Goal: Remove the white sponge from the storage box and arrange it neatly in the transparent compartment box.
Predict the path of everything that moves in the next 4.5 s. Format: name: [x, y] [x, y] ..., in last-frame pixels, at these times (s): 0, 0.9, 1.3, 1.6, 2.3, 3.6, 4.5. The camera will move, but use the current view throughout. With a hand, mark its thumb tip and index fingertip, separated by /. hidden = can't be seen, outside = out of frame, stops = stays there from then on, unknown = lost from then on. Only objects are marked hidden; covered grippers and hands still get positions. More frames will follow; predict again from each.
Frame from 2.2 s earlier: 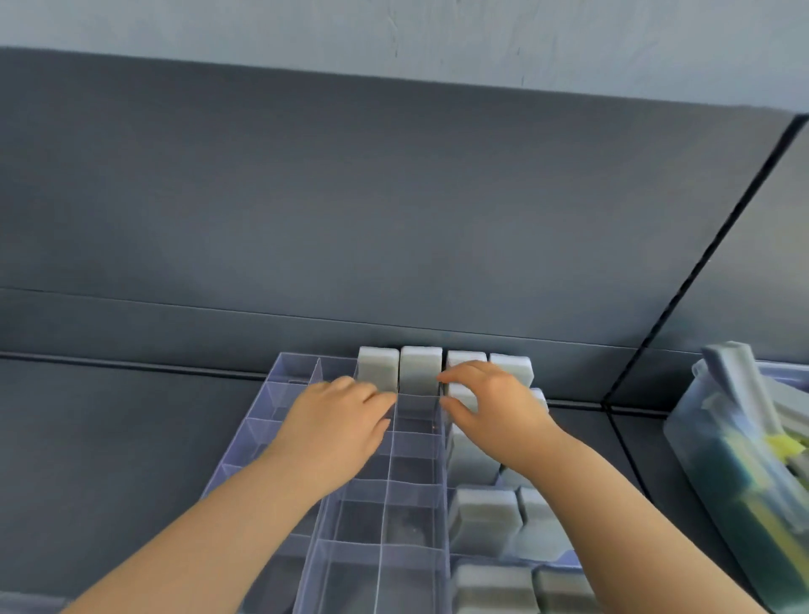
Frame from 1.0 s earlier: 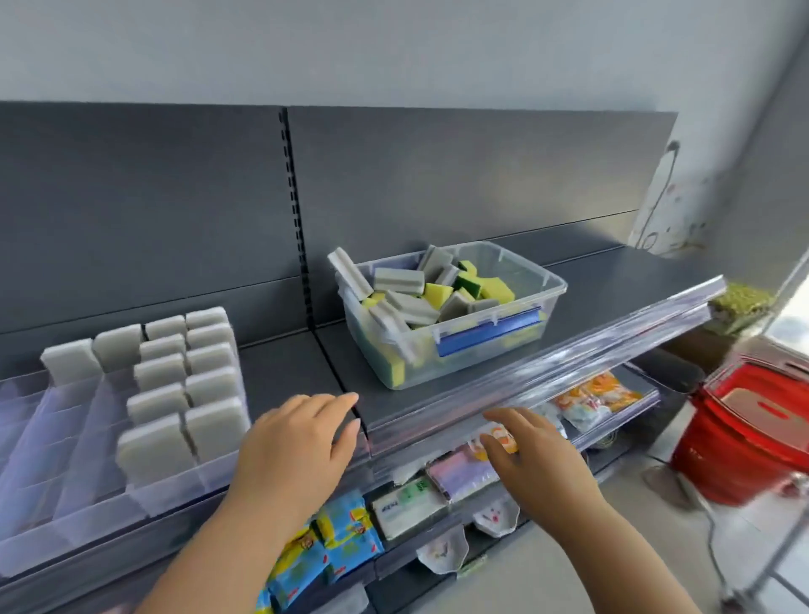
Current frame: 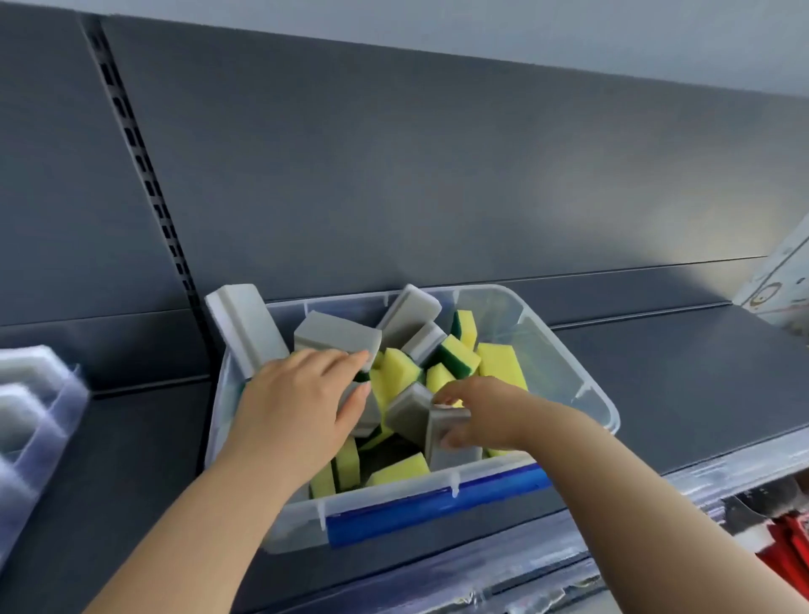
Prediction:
white-grey sponge block: [450, 437] [515, 361] [502, 303] [474, 319] [490, 270] [322, 397] outside
white-grey sponge block: [410, 413] [456, 347] [394, 337] [373, 357] [400, 352] [194, 444] outside
left hand: [361, 393]/[359, 360] [464, 353]/[444, 320] [372, 310]/[360, 294] [355, 335]/[338, 311] [404, 377]/[410, 322] [220, 448]/[187, 361] unknown
right hand: [442, 435]/[429, 396] [504, 336]/[490, 308] [509, 289]/[506, 259] [477, 305]/[472, 277] [493, 286]/[476, 280] [335, 408]/[310, 339] outside

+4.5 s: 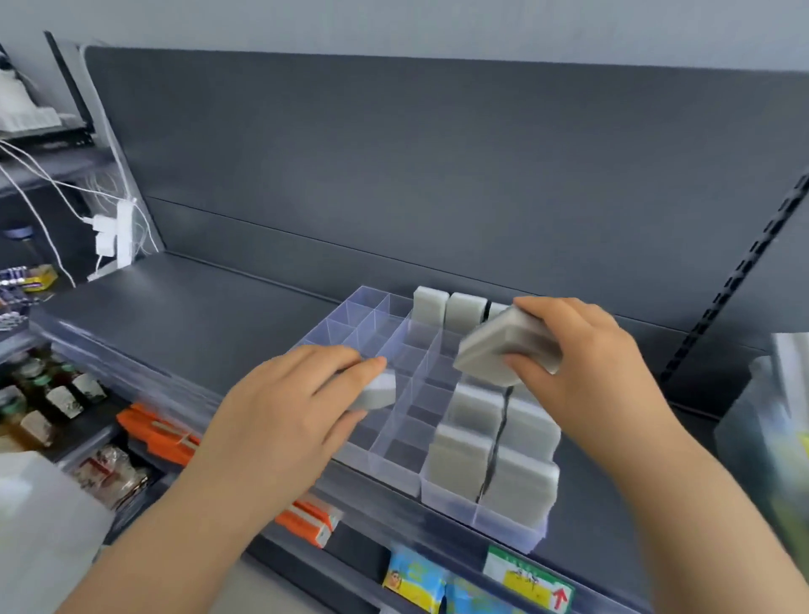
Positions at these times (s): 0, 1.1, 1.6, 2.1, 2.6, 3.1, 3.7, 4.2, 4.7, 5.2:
white-grey sponge block: [506, 346] [452, 309] [454, 331] stops
white-grey sponge block: [373, 390] [373, 293] [380, 296] [391, 296] [427, 313] [428, 336] [421, 327] stops
left hand: [357, 400]/[373, 362] [344, 285]/[359, 255] [353, 289]/[368, 259] [364, 290]/[382, 260] [424, 293]/[436, 275] [427, 316]/[438, 301] [423, 290]/[434, 278] [354, 340]/[364, 325] [276, 527]/[314, 497] outside
right hand: [512, 353]/[512, 300] [451, 296]/[455, 270] [452, 317]/[452, 296] [451, 331]/[452, 308] [449, 321]/[457, 306] [452, 323]/[458, 314] [450, 320]/[456, 315] [409, 347]/[424, 323] [345, 599]/[394, 551] outside

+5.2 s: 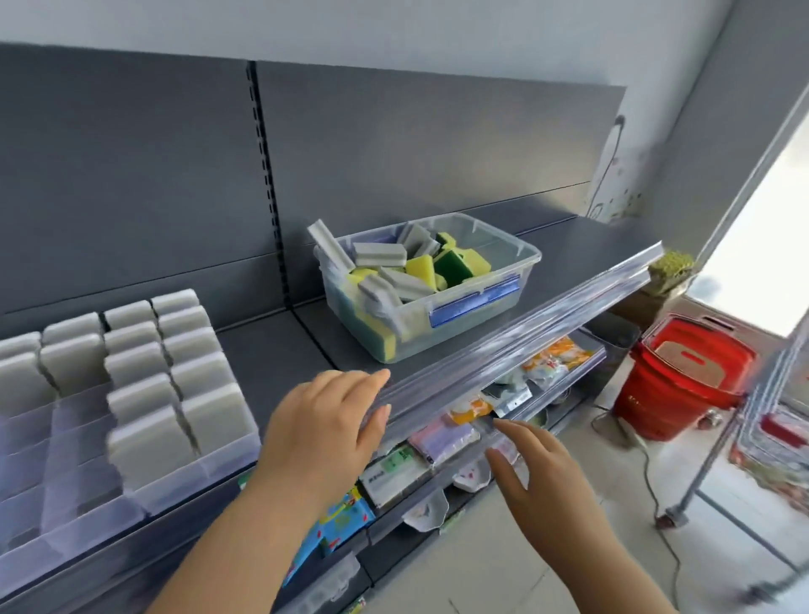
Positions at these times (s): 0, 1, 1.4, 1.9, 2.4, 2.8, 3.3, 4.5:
white-grey sponge block: [426, 249] [426, 249] [425, 251] [469, 231] [459, 249] [462, 248] [464, 256] [470, 233]
white-grey sponge block: [379, 254] [379, 254] [379, 254] [397, 260] [417, 258] [412, 261] [422, 225] [431, 231]
left hand: [384, 406]/[382, 379] [432, 238]/[430, 227] [415, 251]/[412, 238] [392, 256]/[401, 240] [434, 270]/[426, 243] [426, 264]/[421, 236] [425, 216]/[417, 202] [426, 209]/[419, 189]
right hand: [485, 451]/[484, 414] [488, 219]/[479, 209] [435, 242]/[418, 240] [482, 237]/[470, 225] [475, 258]/[461, 251] [470, 257]/[471, 244] [460, 253]/[436, 237] [467, 225]/[459, 210]

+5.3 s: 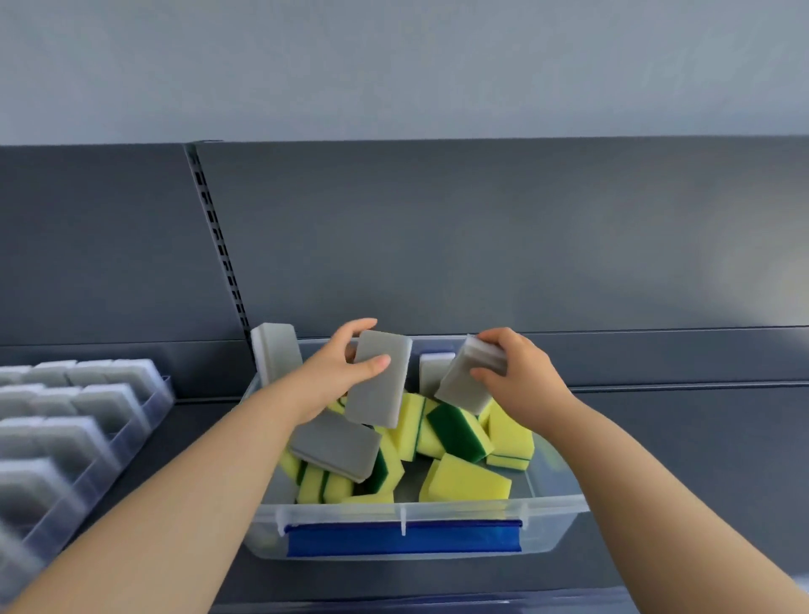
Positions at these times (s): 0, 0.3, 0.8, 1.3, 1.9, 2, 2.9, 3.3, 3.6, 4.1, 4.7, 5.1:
white-grey sponge block: [470, 375] [450, 396] [444, 376] [387, 410] outside outside outside outside outside outside outside outside
white-grey sponge block: [378, 379] [361, 392] [376, 383] [280, 422] outside outside outside outside outside outside stops
left hand: [390, 357]/[382, 325] [372, 373]/[366, 348] [387, 374]/[396, 330] [286, 418]/[267, 344] outside outside outside outside outside outside outside outside
right hand: [476, 362]/[477, 332] [446, 384]/[443, 355] [440, 360]/[441, 331] [381, 406]/[374, 358] outside outside outside outside outside outside outside outside

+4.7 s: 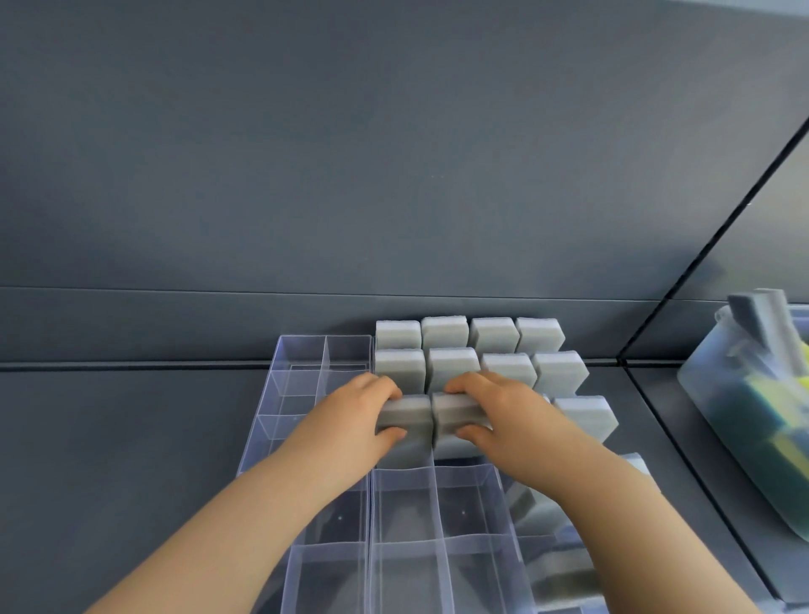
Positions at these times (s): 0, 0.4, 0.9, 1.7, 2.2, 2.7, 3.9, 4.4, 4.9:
white-grey sponge block: [406, 430] [406, 430] [405, 430] [398, 414] [398, 414] hidden hidden hidden hidden
left hand: [410, 419]/[404, 389] [410, 419]/[403, 386] [408, 421]/[407, 379] [444, 518]/[447, 465] outside outside outside outside outside
right hand: [453, 416]/[440, 378] [457, 425]/[446, 389] [457, 430]/[444, 375] [534, 471]/[520, 419] outside outside outside outside outside

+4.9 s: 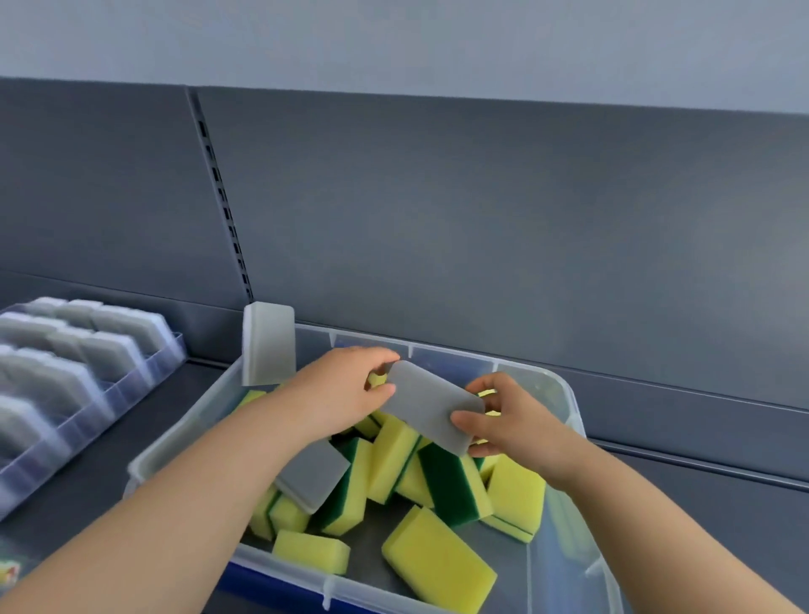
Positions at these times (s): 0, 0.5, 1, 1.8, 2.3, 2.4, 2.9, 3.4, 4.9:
white-grey sponge block: [432, 405] [439, 386] [439, 408] [436, 410] [440, 412] [435, 417] outside outside outside
white-grey sponge block: [310, 473] [296, 475] [331, 405] [328, 415] [340, 407] [333, 418] outside outside outside
left hand: [396, 381]/[404, 351] [308, 474]/[327, 425] [318, 390]/[339, 358] [352, 416]/[386, 373] [344, 395]/[385, 365] [332, 410]/[383, 372] outside outside outside
right hand: [451, 414]/[463, 394] [452, 401]/[460, 392] [451, 400]/[463, 383] [442, 403]/[455, 382] [443, 420]/[451, 373] [438, 430]/[444, 380] outside outside outside

